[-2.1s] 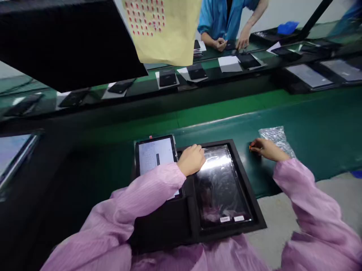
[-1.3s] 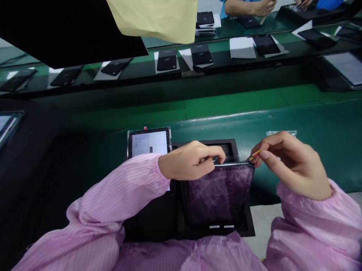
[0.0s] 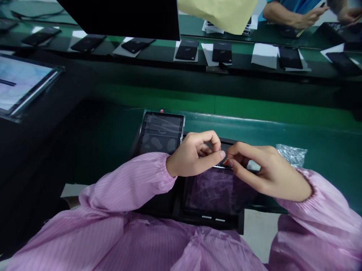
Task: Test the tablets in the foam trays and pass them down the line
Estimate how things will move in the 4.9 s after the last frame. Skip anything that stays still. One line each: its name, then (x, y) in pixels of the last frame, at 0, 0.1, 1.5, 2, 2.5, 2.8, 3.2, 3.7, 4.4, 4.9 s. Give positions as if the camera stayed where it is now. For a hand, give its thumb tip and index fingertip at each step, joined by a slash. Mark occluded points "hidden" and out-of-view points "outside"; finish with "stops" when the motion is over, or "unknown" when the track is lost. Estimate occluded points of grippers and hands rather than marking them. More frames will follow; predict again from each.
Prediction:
tablet in protective film: (216, 192) (216, 192) (216, 153) (216, 154) (214, 153) stops
tablet in protective film: (160, 139) (160, 139) (162, 146) (163, 149) (159, 146) stops
small orange test card: (226, 161) (226, 160) (217, 116) stops
left hand: (228, 157)/(213, 156) (226, 155)/(213, 155) (182, 119)/(180, 116) (184, 122)/(183, 114) (135, 155)/(135, 146) (134, 148)/(134, 138) (142, 150)/(142, 142) (172, 149)/(176, 138) (159, 125)/(166, 120) (162, 130)/(169, 124)
right hand: (232, 163)/(231, 167) (231, 162)/(230, 169) (231, 136)/(239, 134) (231, 135)/(238, 134) (224, 157)/(231, 146) (209, 159)/(212, 146) (231, 155)/(237, 145) (194, 165)/(190, 150) (232, 133)/(227, 128) (229, 135)/(225, 129)

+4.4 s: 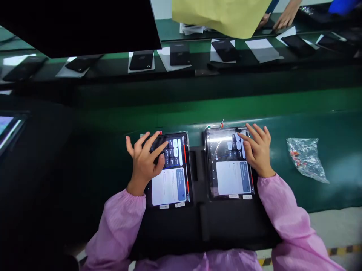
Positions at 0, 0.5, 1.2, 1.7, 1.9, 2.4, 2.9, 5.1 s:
small orange test card: (222, 123) (222, 123) (222, 123) (222, 123) (222, 123) (222, 123) (223, 123) (211, 145)
small orange test card: (160, 132) (160, 132) (160, 132) (159, 130) (160, 131) (233, 111) hidden hidden
left hand: (164, 150)/(170, 141) (168, 153)/(174, 144) (169, 191)/(142, 156) (160, 206)/(133, 183) (160, 206)/(134, 183) (195, 209)/(166, 177) (219, 204)/(211, 172) (111, 115)/(103, 113)
right hand: (245, 140)/(237, 134) (242, 142)/(235, 135) (175, 130)/(177, 131) (154, 134)/(163, 133) (155, 133)/(162, 133) (230, 108)/(233, 111) (230, 123)/(232, 124) (213, 145)/(216, 143)

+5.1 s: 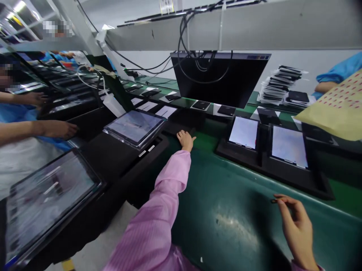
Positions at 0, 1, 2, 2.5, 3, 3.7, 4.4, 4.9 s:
black foam tray: (175, 120) (251, 156) (239, 246) stops
tablet in protective film: (166, 112) (227, 138) (205, 225) (203, 230) (204, 234) (209, 224) (221, 183) (220, 189)
small orange test card: (274, 201) (317, 177) outside (277, 249) (273, 231) (240, 253) (257, 219) (274, 185)
left hand: (197, 135)/(193, 131) (212, 135)/(208, 133) (238, 198)/(232, 192) (227, 198)/(231, 193) (204, 205)/(220, 203) (198, 168)/(207, 183) (218, 158)/(230, 170) (224, 178)/(227, 182)
right hand: (279, 201)/(280, 202) (318, 175)/(323, 180) outside (283, 255)/(281, 254) (282, 235)/(276, 234) (250, 254)/(245, 249) (226, 217)/(226, 220) (279, 190)/(276, 189)

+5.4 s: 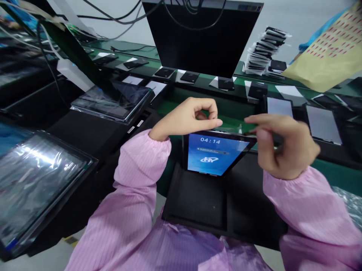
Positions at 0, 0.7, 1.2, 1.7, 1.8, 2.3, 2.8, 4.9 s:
tablet in protective film: (215, 153) (211, 148) (205, 145) (202, 147) (201, 147) (201, 145) (202, 145) (204, 161)
small orange test card: (252, 131) hidden hidden (215, 128) (211, 129) (212, 129) (210, 132) (234, 158)
left hand: (221, 124)/(210, 124) (209, 115)/(197, 122) (206, 116)/(193, 121) (205, 124)/(189, 128) (204, 126)/(189, 130) (204, 126)/(189, 131) (203, 126)/(191, 133) (182, 131)/(200, 135)
right hand: (249, 138)/(249, 140) (214, 166)/(221, 171) (201, 157)/(208, 159) (222, 130)/(221, 132) (216, 127)/(216, 130) (216, 126)/(215, 132) (213, 132)/(214, 138) (236, 153)/(236, 160)

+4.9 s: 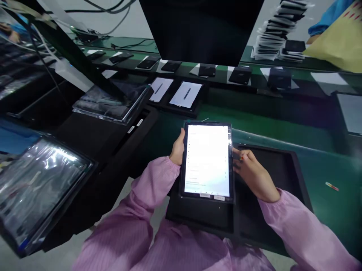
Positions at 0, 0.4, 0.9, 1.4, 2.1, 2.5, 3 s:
tablet in protective film: (208, 161) (208, 167) (216, 162) (218, 178) stops
small orange test card: (242, 158) (242, 168) (264, 171) (240, 170) (202, 174) (201, 171) hidden
left hand: (183, 129)/(203, 132) (180, 138)/(199, 140) (167, 128)/(195, 139) (225, 166)/(221, 168) (195, 162)/(194, 175) (197, 159)/(190, 170) (195, 158)/(188, 170)
right hand: (243, 153)/(243, 160) (245, 163)/(244, 169) (266, 166)/(263, 170) (249, 177)/(253, 176) (204, 176)/(211, 181) (206, 175)/(211, 177) (211, 169)/(208, 179)

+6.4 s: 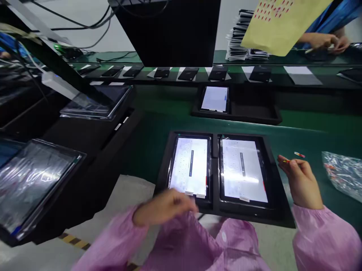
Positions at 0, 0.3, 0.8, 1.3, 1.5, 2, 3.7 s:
tablet in protective film: (190, 166) (190, 167) (176, 147) (169, 154) (170, 156) (158, 155) (185, 128)
small orange test card: (284, 160) (251, 146) (225, 119) (201, 128) (194, 129) (170, 132) (171, 110)
left hand: (194, 190)/(198, 202) (189, 135)/(189, 139) (176, 130)/(184, 134) (183, 140)/(182, 140) (187, 139)/(182, 136) (167, 134)/(159, 131) (161, 98)/(156, 101)
right hand: (289, 160)/(292, 163) (254, 142)/(256, 147) (228, 120)/(230, 119) (204, 127)/(206, 127) (197, 125)/(199, 127) (171, 130)/(175, 133) (221, 117)/(211, 105)

